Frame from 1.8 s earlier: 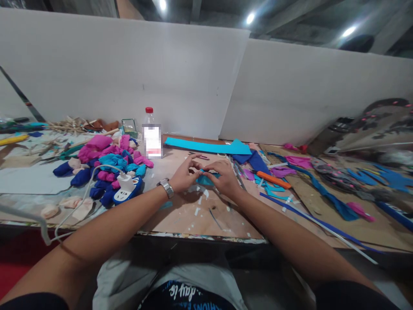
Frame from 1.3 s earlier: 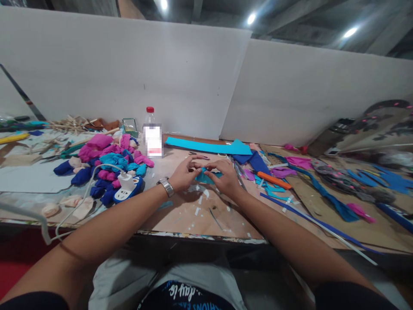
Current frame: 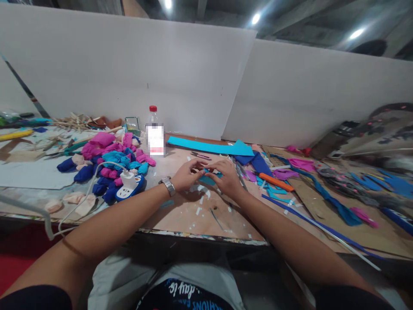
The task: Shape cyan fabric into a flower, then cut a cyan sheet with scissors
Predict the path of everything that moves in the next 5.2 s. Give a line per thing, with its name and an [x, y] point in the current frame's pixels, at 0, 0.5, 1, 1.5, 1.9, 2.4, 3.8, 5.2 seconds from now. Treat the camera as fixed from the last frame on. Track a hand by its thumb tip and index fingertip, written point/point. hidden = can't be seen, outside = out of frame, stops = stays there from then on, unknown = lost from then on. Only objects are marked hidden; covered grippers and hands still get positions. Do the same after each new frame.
small cyan fabric piece: [208, 177] [207, 175] [207, 175] [207, 175] [207, 175] [207, 174] [206, 176] [211, 165]
left hand: [207, 171]/[209, 165] [207, 169]/[204, 167] [207, 169]/[206, 166] [208, 170]/[207, 168] [208, 169]/[206, 167] [208, 172]/[208, 168] [206, 168]/[205, 161] [207, 168]/[201, 170]
right hand: [205, 172]/[205, 168] [207, 170]/[210, 170] [207, 170]/[208, 170] [207, 171]/[209, 171] [206, 171]/[209, 171] [206, 171]/[209, 171] [207, 171]/[208, 167] [218, 163]/[217, 159]

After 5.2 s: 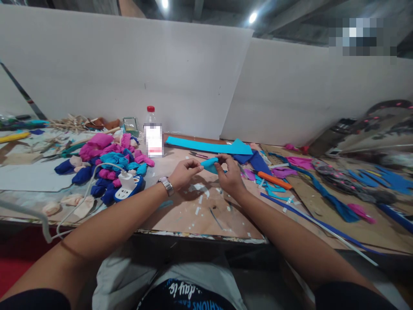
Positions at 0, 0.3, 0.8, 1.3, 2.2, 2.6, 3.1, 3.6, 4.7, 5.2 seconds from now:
small cyan fabric piece: [210, 164] [208, 166] [204, 176] [204, 175] [206, 178] [206, 177] [207, 177] [206, 176] [205, 174] [204, 173]
left hand: [205, 167]/[200, 170] [200, 165]/[196, 167] [207, 171]/[206, 164] [205, 170]/[205, 166] [205, 171]/[205, 169] [204, 169]/[203, 168] [205, 170]/[204, 168] stops
right hand: [216, 162]/[215, 158] [213, 163]/[213, 159] [206, 171]/[202, 166] [206, 171]/[207, 170] stops

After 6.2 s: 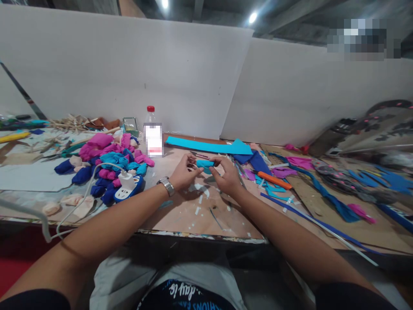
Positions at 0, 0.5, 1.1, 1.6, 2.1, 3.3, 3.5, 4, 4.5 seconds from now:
small cyan fabric piece: [205, 165] [207, 164] [204, 170] [205, 172] stops
left hand: [204, 169]/[198, 161] [203, 164]/[199, 166] [205, 170]/[203, 160] [205, 170]/[206, 162] [204, 167]/[203, 165] [207, 169]/[203, 165] [207, 168]/[204, 165] [206, 168]/[205, 164] [208, 171]/[208, 168]
right hand: [210, 167]/[210, 162] [213, 165]/[213, 159] [206, 170]/[204, 163] [205, 173]/[201, 165] [205, 171]/[206, 166] [205, 170]/[208, 170] stops

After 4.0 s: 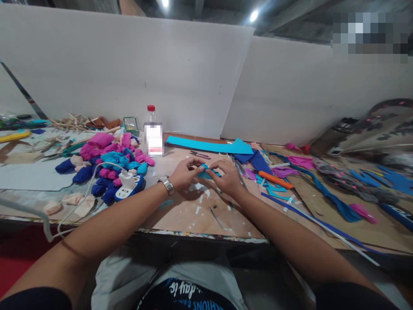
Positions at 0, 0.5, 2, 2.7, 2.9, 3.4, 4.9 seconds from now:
left hand: [206, 167]/[206, 163] [208, 170]/[209, 167] [207, 168]/[198, 171] [206, 166]/[200, 170] [205, 166]/[199, 163] [206, 169]/[205, 164] [204, 165]/[203, 163]
right hand: [206, 169]/[209, 171] [205, 170]/[210, 170] [213, 165]/[214, 159] [216, 162]/[216, 159] [212, 164]/[212, 160] [205, 171]/[203, 164] [206, 170]/[207, 168]

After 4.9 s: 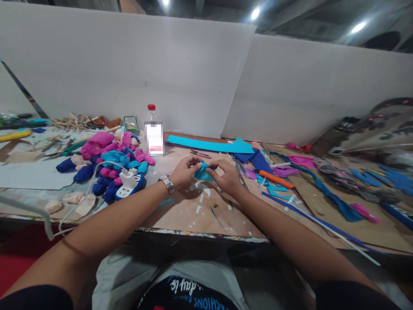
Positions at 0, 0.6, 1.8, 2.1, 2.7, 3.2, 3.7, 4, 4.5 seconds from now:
left hand: [204, 165]/[203, 162] [207, 167]/[205, 165] [206, 167]/[205, 165] [208, 169]/[205, 166] [206, 167]/[203, 163] [208, 169]/[207, 164] [208, 170]/[209, 160] [208, 172]/[209, 159] [209, 174]/[211, 162]

